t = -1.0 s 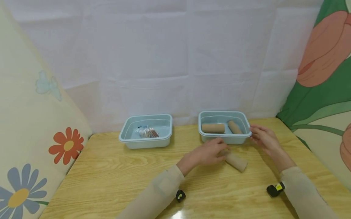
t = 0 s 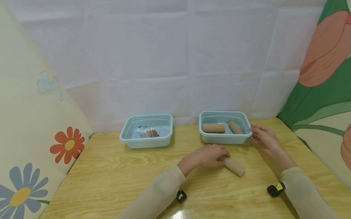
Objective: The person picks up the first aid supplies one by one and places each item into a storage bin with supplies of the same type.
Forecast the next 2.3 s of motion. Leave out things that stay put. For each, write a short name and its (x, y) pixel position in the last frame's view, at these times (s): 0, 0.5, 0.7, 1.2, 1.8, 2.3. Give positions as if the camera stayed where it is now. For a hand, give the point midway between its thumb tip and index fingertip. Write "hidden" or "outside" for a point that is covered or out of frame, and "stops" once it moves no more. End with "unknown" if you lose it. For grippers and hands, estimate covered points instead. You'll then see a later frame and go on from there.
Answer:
beige bandage roll: (233, 165) (234, 166) (233, 162) (233, 154) (232, 141) (225, 129)
left hand: (215, 159) (215, 159) (215, 155) (214, 149) (212, 139) (205, 128)

